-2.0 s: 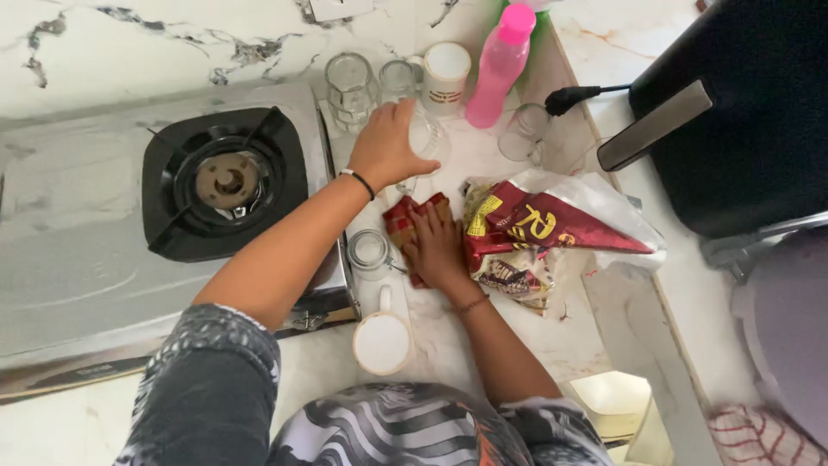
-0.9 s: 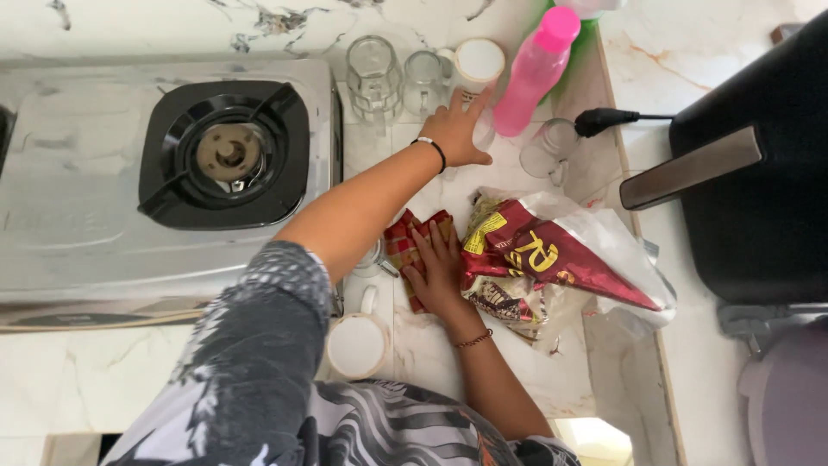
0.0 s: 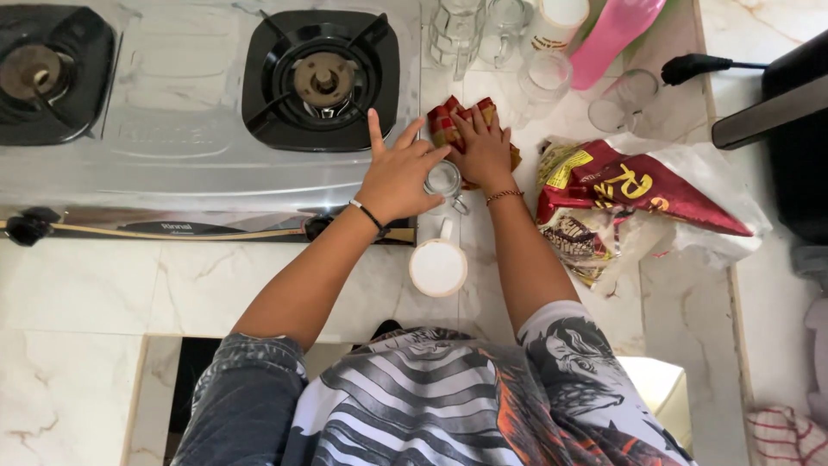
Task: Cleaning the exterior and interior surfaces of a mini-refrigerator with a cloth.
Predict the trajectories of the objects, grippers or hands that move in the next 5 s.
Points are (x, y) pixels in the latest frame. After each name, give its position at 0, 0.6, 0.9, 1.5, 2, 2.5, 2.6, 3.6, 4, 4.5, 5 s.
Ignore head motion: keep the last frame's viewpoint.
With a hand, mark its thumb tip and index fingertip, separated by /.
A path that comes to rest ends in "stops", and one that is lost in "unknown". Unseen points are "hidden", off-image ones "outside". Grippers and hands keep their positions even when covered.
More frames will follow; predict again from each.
small glass mug: (442, 181) (444, 181) (439, 180) (439, 184) (440, 202) (445, 209) (445, 206) (498, 148) (507, 123) (522, 112) (544, 90)
red and yellow checked cloth: (468, 132) (461, 109) (458, 116) (493, 181) (550, 328) (566, 328) (550, 322) (544, 298) (543, 291) stops
left hand: (441, 205)/(445, 153) (439, 202)/(440, 163) (434, 201)/(438, 166) (437, 201)/(440, 167) (439, 197)/(444, 171) (442, 197)/(445, 168) (444, 196)/(446, 168) (475, 167)/(477, 127) (486, 140)/(486, 106) (491, 116)/(496, 93) (534, 116)/(532, 63)
right hand: (445, 150)/(455, 112) (427, 124)/(439, 85) (425, 125)/(439, 94) (470, 184)/(486, 156) (524, 322)/(549, 296) (522, 316)/(556, 300) (516, 309)/(552, 292) (509, 306)/(532, 270) stops

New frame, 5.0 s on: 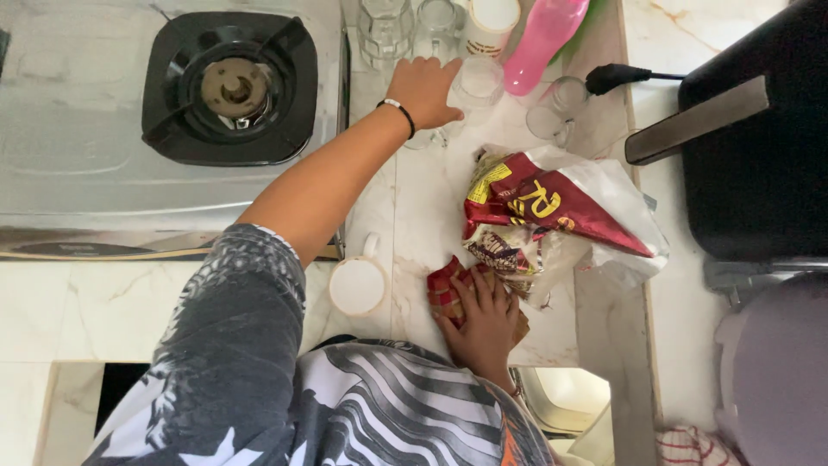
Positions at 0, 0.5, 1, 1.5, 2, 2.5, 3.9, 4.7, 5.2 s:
clear plastic cup: (479, 83) (497, 88) (499, 82) (499, 82) (508, 79) (489, 87) stops
small glass mug: (422, 128) (422, 128) (422, 128) (422, 128) (422, 128) (418, 127) (441, 84) stops
white ceramic mug: (357, 285) (357, 285) (357, 285) (357, 285) (357, 285) (357, 285) (357, 285) (377, 289) (352, 314)
red and yellow checked cloth: (471, 298) (469, 298) (469, 296) (469, 298) (470, 293) (471, 297) (469, 295) (424, 208) (399, 127)
left hand: (458, 122)/(454, 68) (494, 120)/(489, 50) (508, 108)/(482, 49) (486, 118)/(505, 56) (500, 110)/(501, 59) (402, 144)/(433, 100) (464, 102)/(427, 29) (383, 321)/(391, 271) (351, 346)/(369, 299)
right hand: (437, 315)/(457, 277) (434, 313)/(455, 276) (435, 312)/(455, 277) (434, 310)/(455, 276) (435, 309)/(456, 275) (437, 312)/(456, 276) (437, 312)/(456, 275) (401, 214)/(409, 185) (366, 126)/(377, 94)

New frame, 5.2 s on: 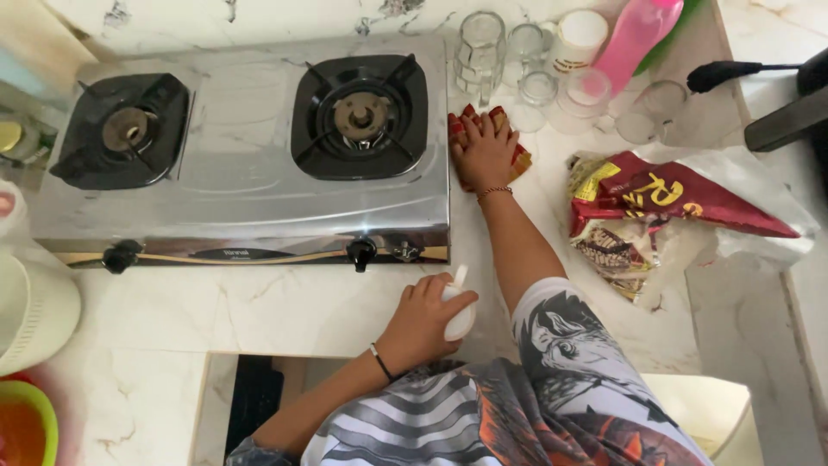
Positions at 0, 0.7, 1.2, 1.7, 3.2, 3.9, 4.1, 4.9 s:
white ceramic mug: (455, 312) (474, 269) (495, 133) (494, 124) hidden (471, 149) stops
red and yellow checked cloth: (486, 144) (540, 292) (543, 306) (547, 304) (475, 296) (339, 314) (330, 293) (239, 312)
left hand: (456, 342)/(474, 296) (475, 301)/(493, 252) (490, 166)/(507, 120) (492, 155)/(507, 99) (317, 304)/(292, 271) (362, 352)/(353, 302) (346, 323)/(340, 283) (267, 321)/(233, 306)
right hand: (456, 144)/(466, 116) (503, 307)/(508, 277) (514, 319)/(521, 287) (517, 323)/(523, 289) (446, 301)/(462, 277) (389, 316)/(385, 296) (385, 320)/(384, 291) (384, 320)/(379, 290)

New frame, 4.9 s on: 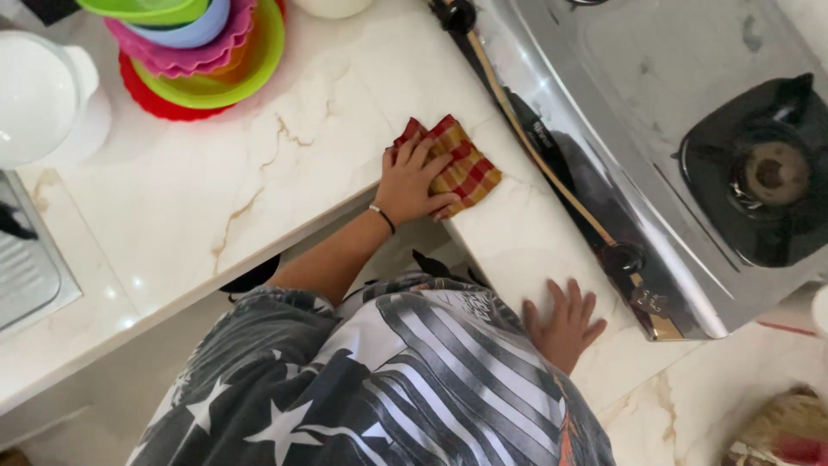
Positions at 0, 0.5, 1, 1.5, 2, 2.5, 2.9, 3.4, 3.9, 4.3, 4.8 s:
red and yellow checked cloth: (448, 166) (353, 152) (401, 107) (412, 106) hidden hidden hidden hidden hidden hidden hidden
left hand: (457, 199)/(446, 154) (362, 159)/(348, 139) (408, 146)/(410, 91) (444, 166)/(458, 121) (529, 302)/(555, 287) (498, 324)/(518, 319) (466, 321)/(485, 320) outside outside outside outside
right hand: (526, 305)/(552, 284) (519, 297)/(543, 281) (523, 305)/(547, 295) outside outside outside outside outside outside outside outside

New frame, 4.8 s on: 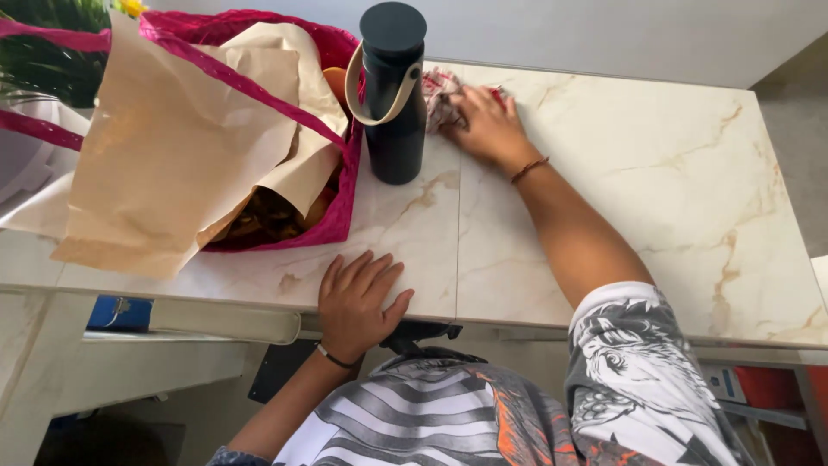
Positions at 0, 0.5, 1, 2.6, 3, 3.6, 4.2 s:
white cloth with red stripes: (453, 101) (692, 137) (703, 211) outside outside outside outside
left hand: (408, 286)/(398, 263) (405, 283)/(395, 260) (397, 272)/(389, 259) unknown
right hand: (456, 122)/(471, 88) (648, 157)/(696, 136) (670, 252)/(702, 217) outside outside outside outside

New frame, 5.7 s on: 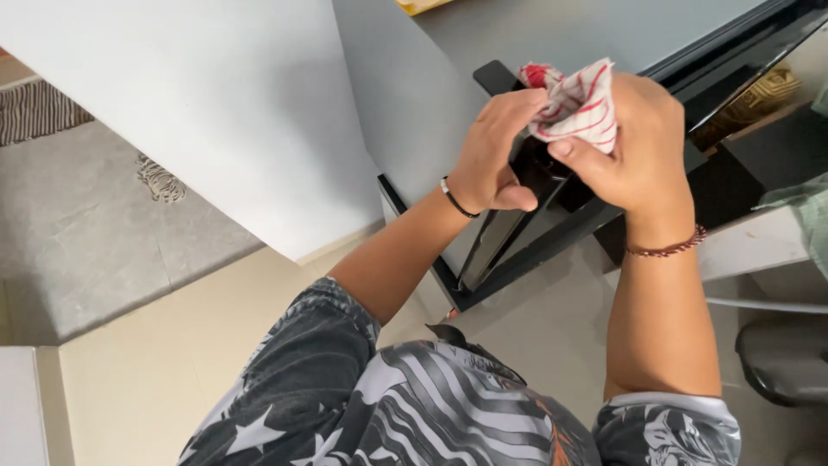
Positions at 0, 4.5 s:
black mini-fridge door: (666, 162) outside
right hand: (545, 150)/(572, 118) outside

